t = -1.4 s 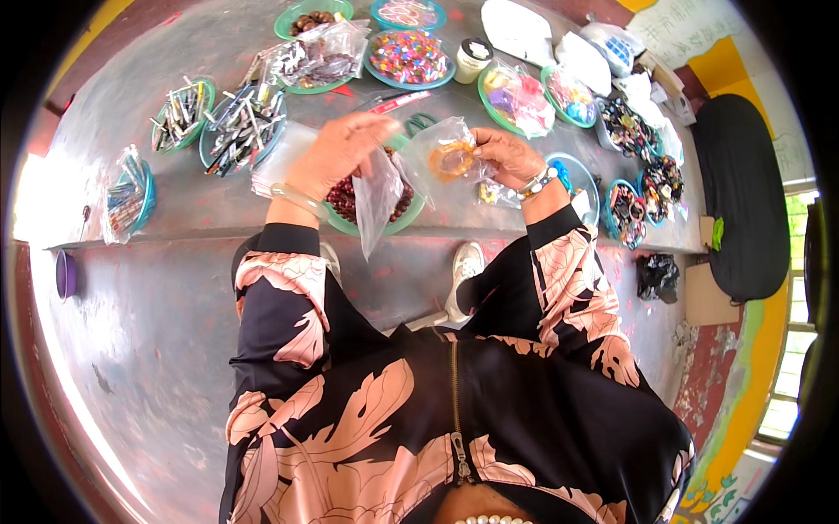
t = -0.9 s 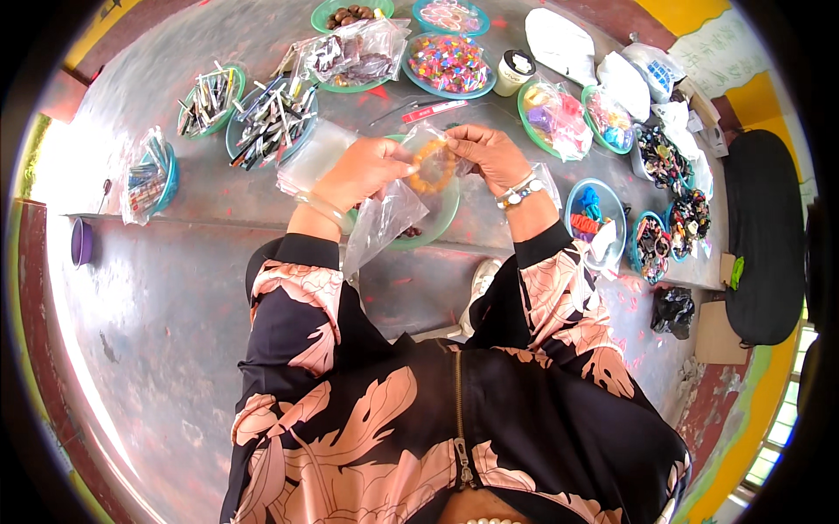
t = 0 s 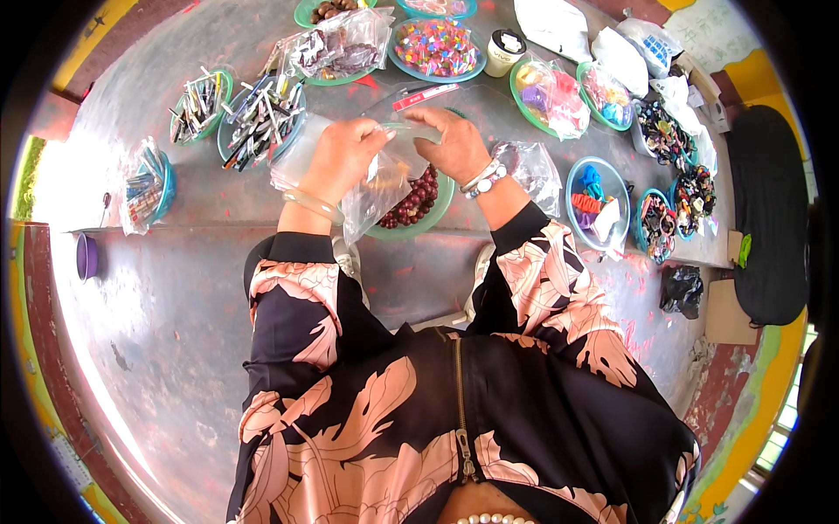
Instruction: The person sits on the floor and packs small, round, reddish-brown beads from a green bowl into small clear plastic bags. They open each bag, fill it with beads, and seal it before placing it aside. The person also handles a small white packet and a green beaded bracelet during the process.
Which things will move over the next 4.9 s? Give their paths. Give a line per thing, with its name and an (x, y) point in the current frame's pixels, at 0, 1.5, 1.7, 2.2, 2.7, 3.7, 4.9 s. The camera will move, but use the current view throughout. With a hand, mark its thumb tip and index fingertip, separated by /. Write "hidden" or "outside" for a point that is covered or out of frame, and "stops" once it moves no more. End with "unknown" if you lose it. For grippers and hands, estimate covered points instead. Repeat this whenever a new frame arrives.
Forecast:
bunch of empty clear plastic bags: (367, 203) (404, 176) (411, 178) (401, 168) (407, 151) (415, 112) (377, 153)
small clear zip bag: hidden hidden hidden hidden hidden (507, 163) (536, 140)
dark red bead bracelet: hidden hidden hidden hidden hidden (505, 162) (536, 140)
left hand: (390, 133)/(372, 146) (397, 142)/(391, 124) (401, 147)/(394, 135) (392, 127)/(379, 130) (383, 113)/(378, 113) (364, 95)/(356, 89) (332, 80)/(342, 99)
right hand: (418, 140)/(410, 117) (422, 139)/(419, 144) (425, 147)/(421, 149) (424, 144)/(425, 130) (436, 121)/(435, 109) (512, 88)/(503, 94) (544, 141)/(543, 138)

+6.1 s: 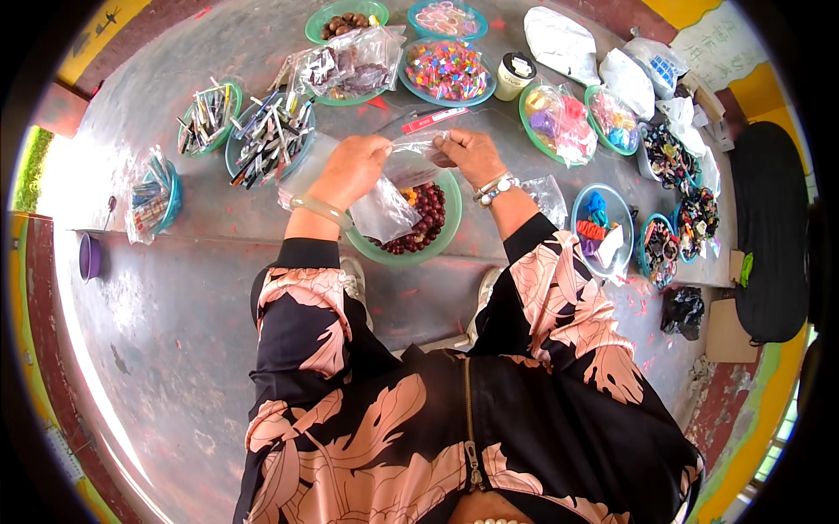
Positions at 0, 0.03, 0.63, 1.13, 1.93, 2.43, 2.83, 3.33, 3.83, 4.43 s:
bunch of empty clear plastic bags: (384, 212) (384, 212) (392, 205) (388, 221) (424, 169) (431, 184) (428, 182) (426, 183) (414, 164) (403, 149)
small clear zip bag: (414, 160) (414, 159) (418, 143) (426, 154) (454, 137) hidden hidden hidden hidden hidden
left hand: (390, 148)/(385, 147) (389, 147)/(384, 146) (388, 142)/(380, 144) (408, 163)/(398, 165) (417, 146)/(411, 137) (423, 164)/(425, 158) (421, 155)/(425, 119) (417, 149)/(419, 144) (390, 137)/(386, 138) (366, 123)/(367, 107)
right hand: (436, 138)/(433, 148) (436, 139)/(433, 149) (453, 126)/(440, 134) (444, 151)/(442, 126) (493, 127)/(492, 130) (449, 163)/(451, 157) (445, 159)/(444, 150) (446, 159)/(446, 147) (445, 155)/(442, 151) (541, 144)/(537, 140)

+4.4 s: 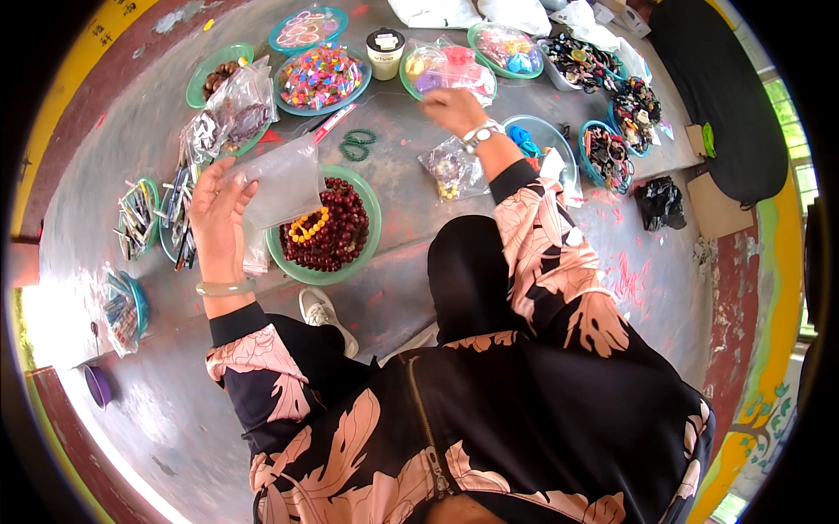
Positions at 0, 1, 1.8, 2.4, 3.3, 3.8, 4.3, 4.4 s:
bunch of empty clear plastic bags: (281, 181) (274, 242) (292, 244) (281, 249) (283, 253) (292, 252) (306, 201) (310, 205)
small clear zip bag: (448, 162) (361, 143) (294, 196) (279, 197) (278, 177) (287, 200) (299, 149) (293, 152)
dark red bead bracelet: (447, 165) (364, 142) (298, 196) hidden hidden hidden hidden hidden
left hand: (236, 176)/(234, 160) (254, 189)/(253, 179) (272, 197)/(271, 191) (261, 200)/(257, 201) (265, 194)/(266, 203) (279, 190)/(276, 200) (294, 205)/(295, 189) (294, 208)/(297, 193)
right hand: (425, 107)/(422, 104) (384, 120)/(374, 116) (304, 172)/(298, 174) (298, 163)/(296, 163) (326, 120)/(326, 122) (311, 178)/(308, 176) (327, 130)/(332, 132) (320, 143)/(327, 145)

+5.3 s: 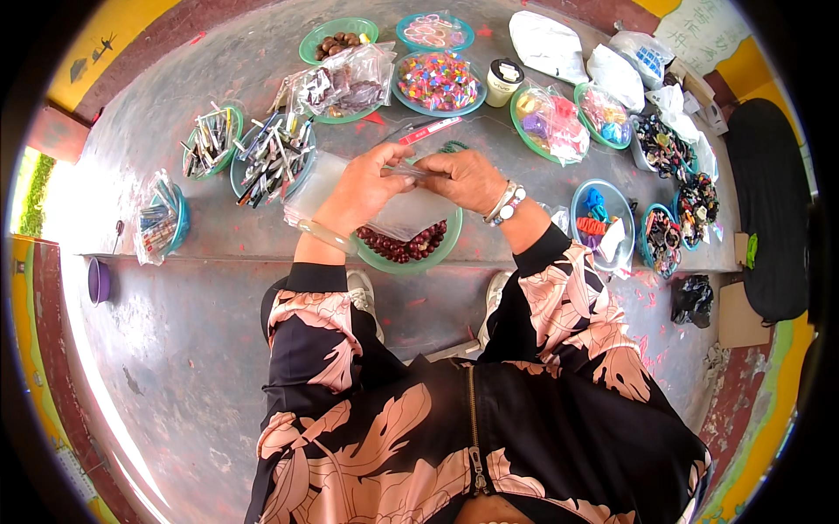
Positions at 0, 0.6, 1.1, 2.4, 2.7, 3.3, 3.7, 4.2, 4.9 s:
bunch of empty clear plastic bags: (409, 207) (413, 193) (414, 193) (410, 165) (373, 171) (375, 242) (376, 233) (378, 201) (396, 170)
small clear zip bag: hidden hidden hidden (539, 205) (514, 202) (416, 202) (410, 191) (410, 160) (447, 115)
pale yellow bead bracelet: (531, 214) (531, 214) (531, 214) (527, 209) (511, 203) (412, 209) (403, 211) (390, 219) (373, 230)
left hand: (405, 180)/(409, 156) (402, 154)/(395, 151) (404, 150)/(399, 146) (389, 133)/(388, 140) (332, 112)/(340, 129) (389, 189)/(382, 189) (383, 173)/(378, 172) (365, 144)/(363, 148) (375, 148)/(382, 144)
right hand: (423, 182)/(419, 178) (428, 167)/(421, 154) (448, 161)/(444, 152) (530, 215)/(535, 214) (513, 192)/(513, 194) (420, 185)/(412, 183) (417, 172)/(416, 169) (427, 145)/(422, 143) (478, 112)/(470, 116)

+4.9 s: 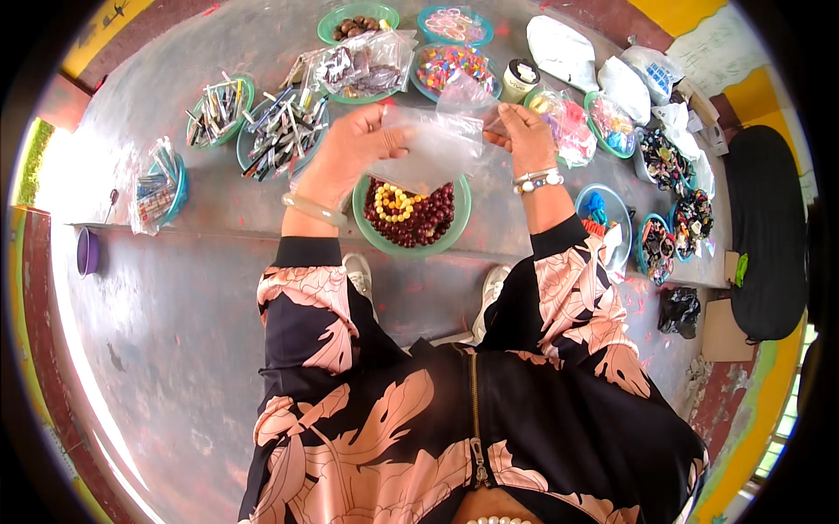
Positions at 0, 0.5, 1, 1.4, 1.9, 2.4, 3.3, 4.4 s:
bunch of empty clear plastic bags: (422, 151) (423, 166) (420, 168) (422, 172) (426, 170) (448, 198) (431, 126) (410, 172)
left hand: (404, 126)/(410, 123) (412, 140)/(409, 116) (410, 143)/(409, 141) (409, 135)/(413, 132) (424, 144)/(420, 145) (430, 182)/(431, 166) (391, 134)/(398, 122) (377, 185)/(373, 176)
right hand: (502, 105)/(492, 108) (465, 133)/(451, 133) (462, 145)/(451, 139) (461, 144)/(454, 138) (445, 151)/(454, 151) (481, 151)/(475, 143) (491, 105)/(490, 114) (442, 173)/(437, 163)

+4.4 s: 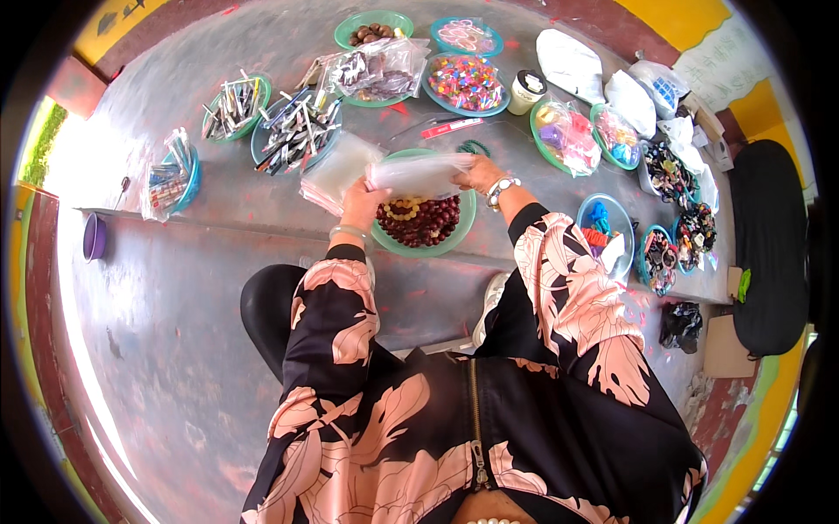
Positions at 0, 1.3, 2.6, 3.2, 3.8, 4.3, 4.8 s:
bunch of empty clear plastic bags: (419, 174) (341, 176) (348, 169) stops
green bowl of dark red beads: (419, 204) (419, 204) (445, 206) (528, 216) stops
left hand: (387, 186)/(384, 177) (336, 202)/(343, 210) (353, 197)/(351, 176) (346, 182)/(343, 180) (376, 221)/(367, 225) (368, 211)/(354, 217) (394, 199)/(380, 204)
right hand: (450, 177)/(446, 167) (364, 140)/(365, 138) (497, 233)/(490, 228) (535, 268)/(537, 261) (604, 271)/(608, 269) (597, 262)/(596, 264) (600, 263)/(596, 263)

